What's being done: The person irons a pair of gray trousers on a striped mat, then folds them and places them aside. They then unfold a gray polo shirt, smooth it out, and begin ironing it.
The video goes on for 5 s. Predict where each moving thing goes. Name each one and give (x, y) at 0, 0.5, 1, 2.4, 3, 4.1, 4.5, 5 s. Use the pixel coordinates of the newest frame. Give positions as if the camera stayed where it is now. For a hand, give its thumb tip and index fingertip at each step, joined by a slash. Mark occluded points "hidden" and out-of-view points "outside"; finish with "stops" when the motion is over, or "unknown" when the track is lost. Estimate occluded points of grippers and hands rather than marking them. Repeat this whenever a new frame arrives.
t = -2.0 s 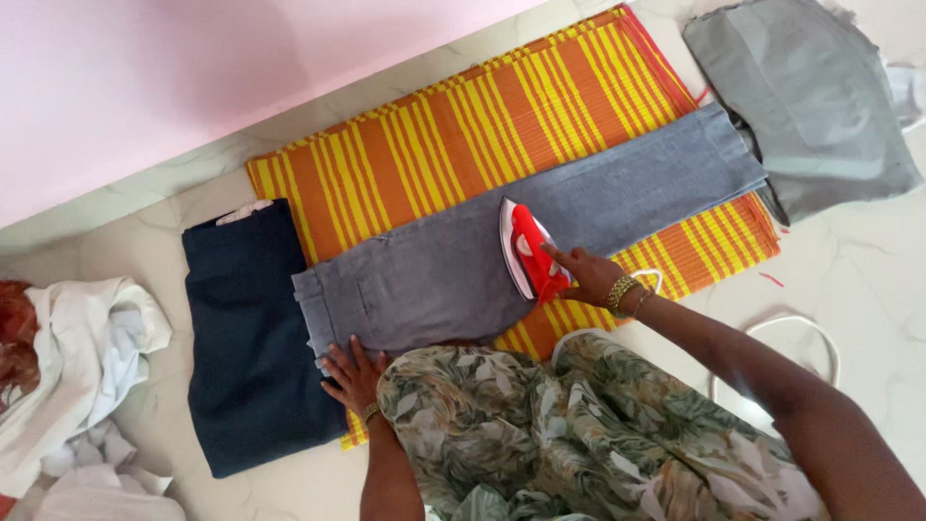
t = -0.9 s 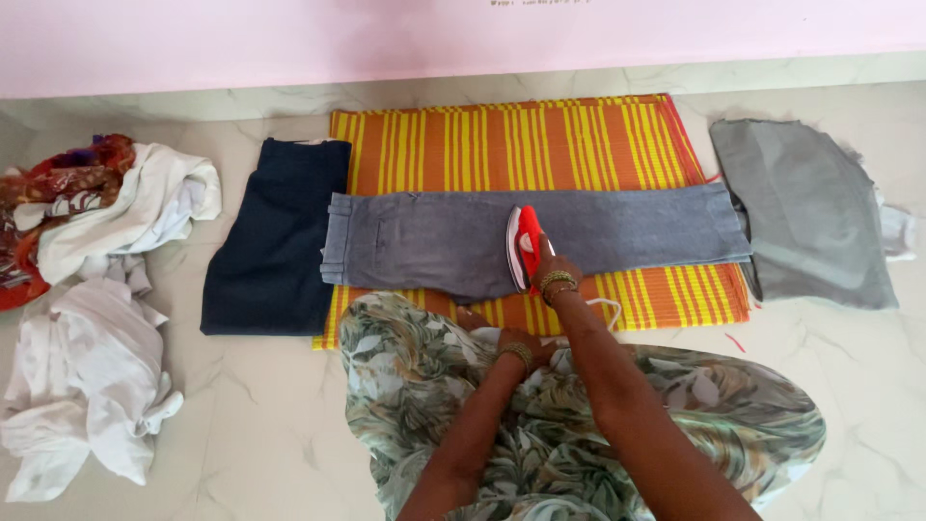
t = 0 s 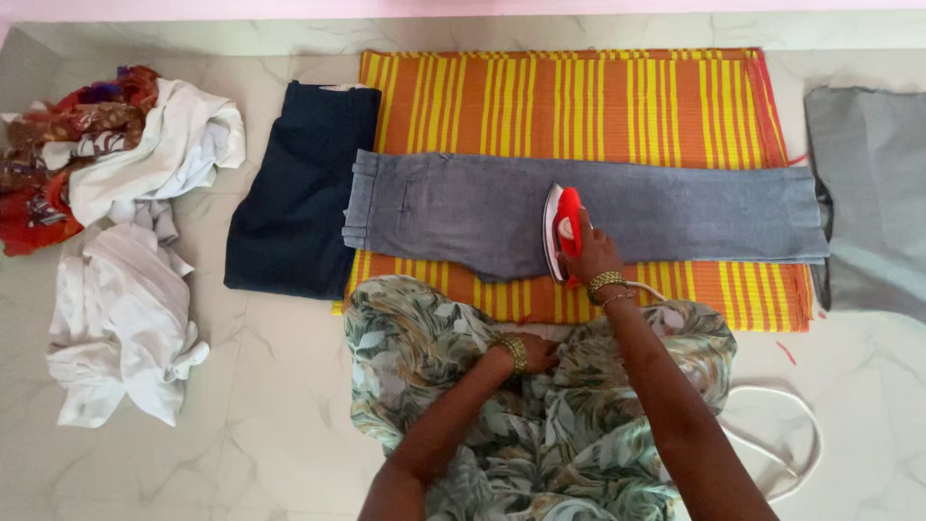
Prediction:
red and white iron: (564, 233) (550, 220) (522, 226) (498, 209) (530, 212) (600, 220) (626, 222) (644, 225)
left hand: (552, 363)/(545, 354) (476, 262)/(468, 248) (476, 271)/(470, 255) (465, 284)/(464, 268) stops
right hand: (559, 254)/(584, 204) (559, 225)/(572, 193) (526, 236)/(544, 203) (507, 217)/(510, 183) (544, 220)/(541, 189) (621, 227)/(617, 193) (648, 230)/(646, 194) (639, 264)/(662, 209)

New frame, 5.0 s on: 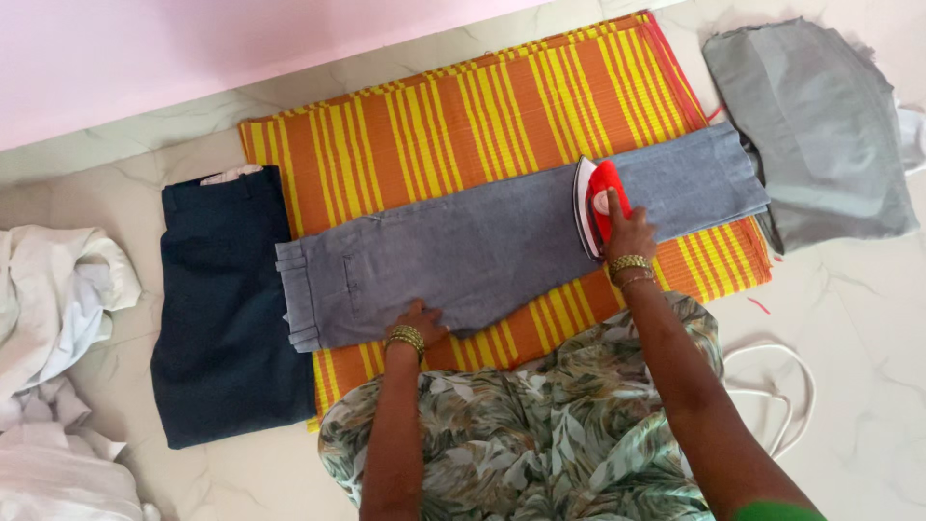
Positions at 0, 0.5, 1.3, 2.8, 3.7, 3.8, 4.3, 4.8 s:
red and white iron: (599, 208) (628, 205) (669, 184) (725, 202) (747, 270) (752, 263) (788, 285) (780, 306)
left hand: (449, 328)/(441, 310) (449, 328)/(440, 308) (447, 327)/(440, 308) (440, 321)/(435, 304) (426, 286)/(411, 271) (423, 284)/(408, 271) (411, 288)/(394, 279) (347, 285)/(310, 323)
right hand: (606, 246)/(612, 188) (640, 249)/(645, 189) (674, 226)/(684, 165) (739, 243)/(747, 184) (758, 255)/(777, 250) (762, 253)/(784, 253) (779, 297)/(813, 295) (742, 322)/(796, 329)

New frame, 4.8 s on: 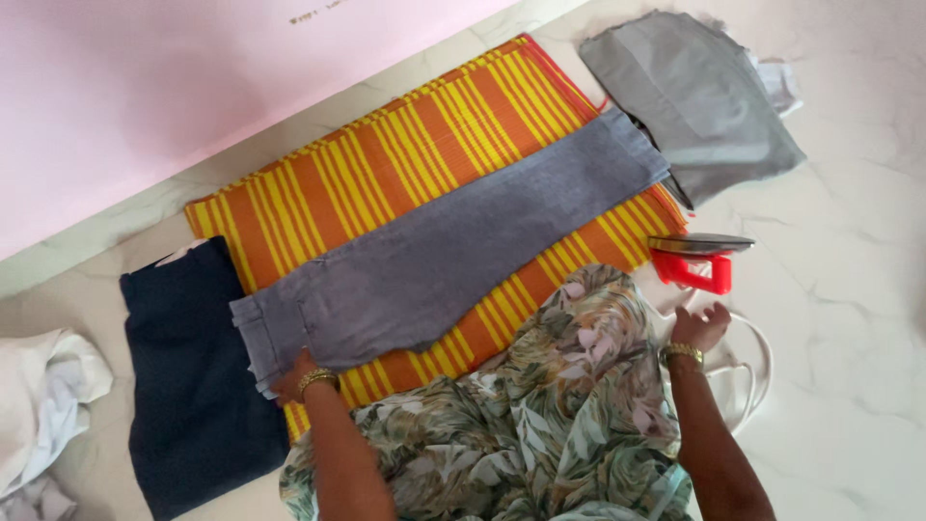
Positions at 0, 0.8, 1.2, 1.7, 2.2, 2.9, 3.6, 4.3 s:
blue-gray trousers: (446, 258) (396, 297) (388, 310) (493, 257) (494, 258) (437, 254) (94, 353) (219, 397)
left hand: (298, 344)/(268, 388) (200, 377)/(212, 388) (292, 318)/(282, 319) (516, 296)/(492, 273) (425, 310)/(379, 320) (400, 224)/(407, 227) outside (255, 501)/(260, 520)
right hand: (675, 297)/(725, 291) (656, 309)/(662, 298) (645, 312)/(646, 296) (652, 315)/(650, 301) (643, 312)/(641, 300) (643, 311)/(643, 297) (643, 292)/(639, 287) (643, 293)/(640, 288)

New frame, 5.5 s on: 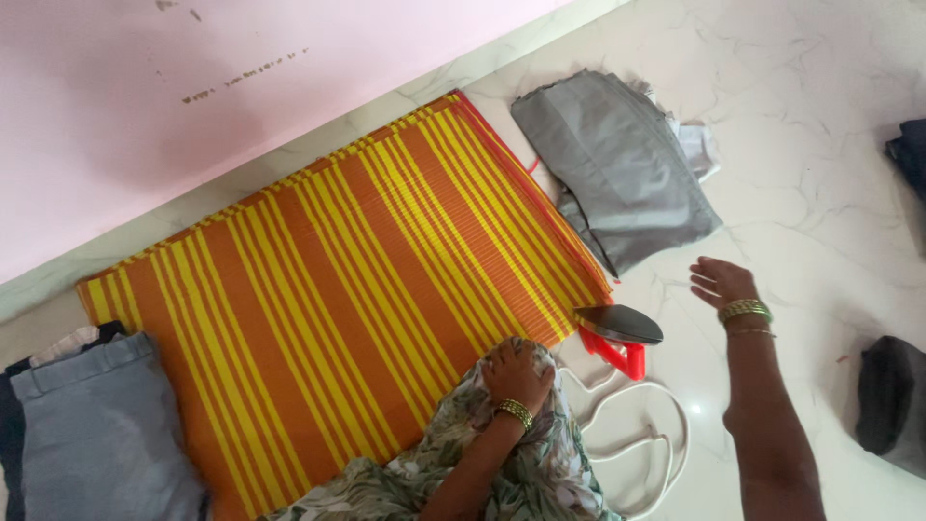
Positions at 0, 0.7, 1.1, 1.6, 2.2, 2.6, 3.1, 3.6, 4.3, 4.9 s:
blue-gray trousers: (104, 441) (104, 441) (104, 441) (104, 441) (104, 441) (104, 441) (104, 441) (123, 500) outside outside
gray trousers: (615, 171) (614, 182) (638, 133) (666, 142) (597, 184) (458, 276) (452, 290) stops
folded navy trousers: (14, 420) (14, 420) (14, 420) (14, 420) (14, 420) (14, 420) (14, 420) outside outside outside
left hand: (550, 369)/(527, 342) (541, 355)/(520, 343) (544, 355)/(523, 342) (532, 372)/(512, 344) (253, 487)/(234, 469) (277, 492)/(260, 471) (275, 493)/(258, 475) (203, 463)/(172, 443) (113, 492)/(102, 464) (142, 472)/(96, 463)
right hand: (703, 259)/(698, 261) (647, 233)/(634, 241) (721, 114)/(696, 122) outside (439, 305)/(424, 278) (309, 394)/(297, 347) (402, 425)/(391, 397) (376, 424)/(388, 440) (367, 413)/(384, 436) (374, 423)/(389, 444)

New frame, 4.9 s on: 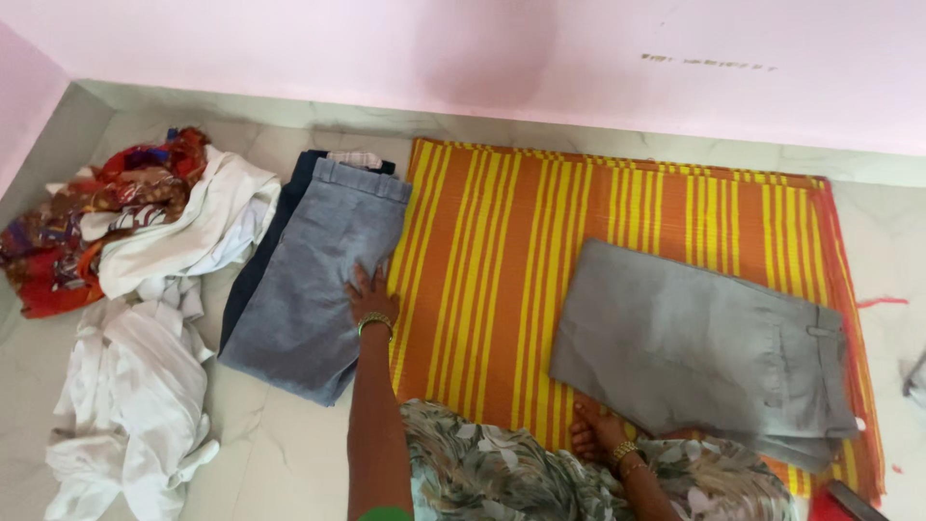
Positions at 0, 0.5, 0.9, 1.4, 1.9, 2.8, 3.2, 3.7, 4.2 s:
gray trousers: (702, 350) (702, 350) (696, 336) (684, 317) (682, 333) (609, 333) (554, 308) (562, 315) (563, 320)
left hand: (397, 293)/(379, 264) (461, 326)/(452, 300) (487, 354)/(482, 331) (489, 348)/(485, 329) (495, 346)/(494, 326) (462, 325)/(456, 299) (365, 301)/(348, 290) (372, 310)/(353, 306) (384, 319)/(371, 315)
right hand: (575, 401)/(574, 428) (592, 404)/(586, 414) (809, 407)/(808, 410) (825, 354)/(837, 359) (829, 387)/(813, 402) (658, 358)/(676, 352) (773, 406)/(768, 407) (781, 418)/(778, 427) (791, 399)/(790, 414)

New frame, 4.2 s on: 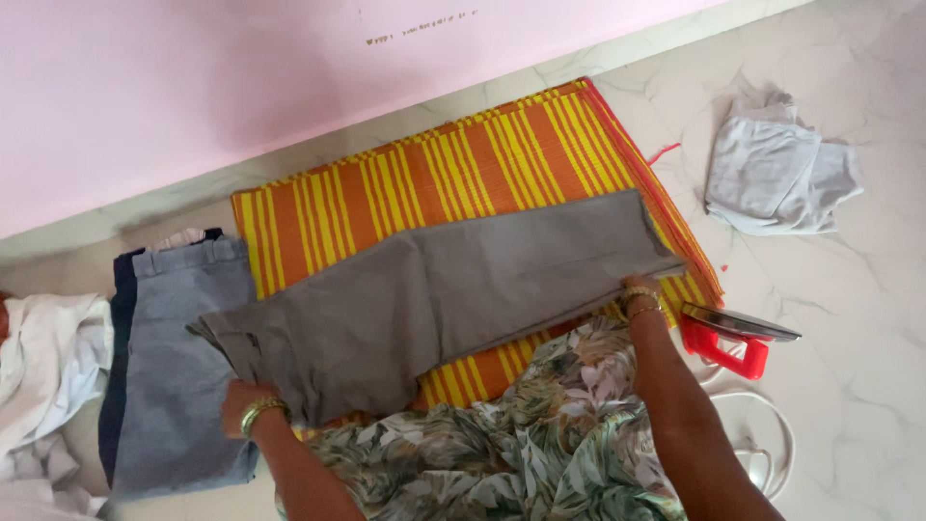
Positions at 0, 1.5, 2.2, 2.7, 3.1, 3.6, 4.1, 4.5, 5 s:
red and white iron: (732, 339) (732, 339) (732, 339) (738, 338) (646, 307) (421, 321) (386, 324) (384, 317) (404, 307)
gray trousers: (434, 301) (494, 279) stops
left hand: (262, 388)/(249, 392) (261, 362)/(261, 365) (270, 375)/(242, 383) (419, 336)/(402, 307) (504, 391)/(490, 357) (390, 376)/(369, 347) (391, 372)/(387, 346) (388, 377)/(381, 347) (396, 383)/(390, 353)
right hand: (622, 268)/(628, 280) (811, 236)/(824, 228) (734, 369)/(767, 355) (751, 335)/(775, 342) (669, 282)/(688, 287) (404, 296)/(427, 290) (384, 341)/(383, 290) (395, 336)/(372, 293) (413, 330)/(394, 283)

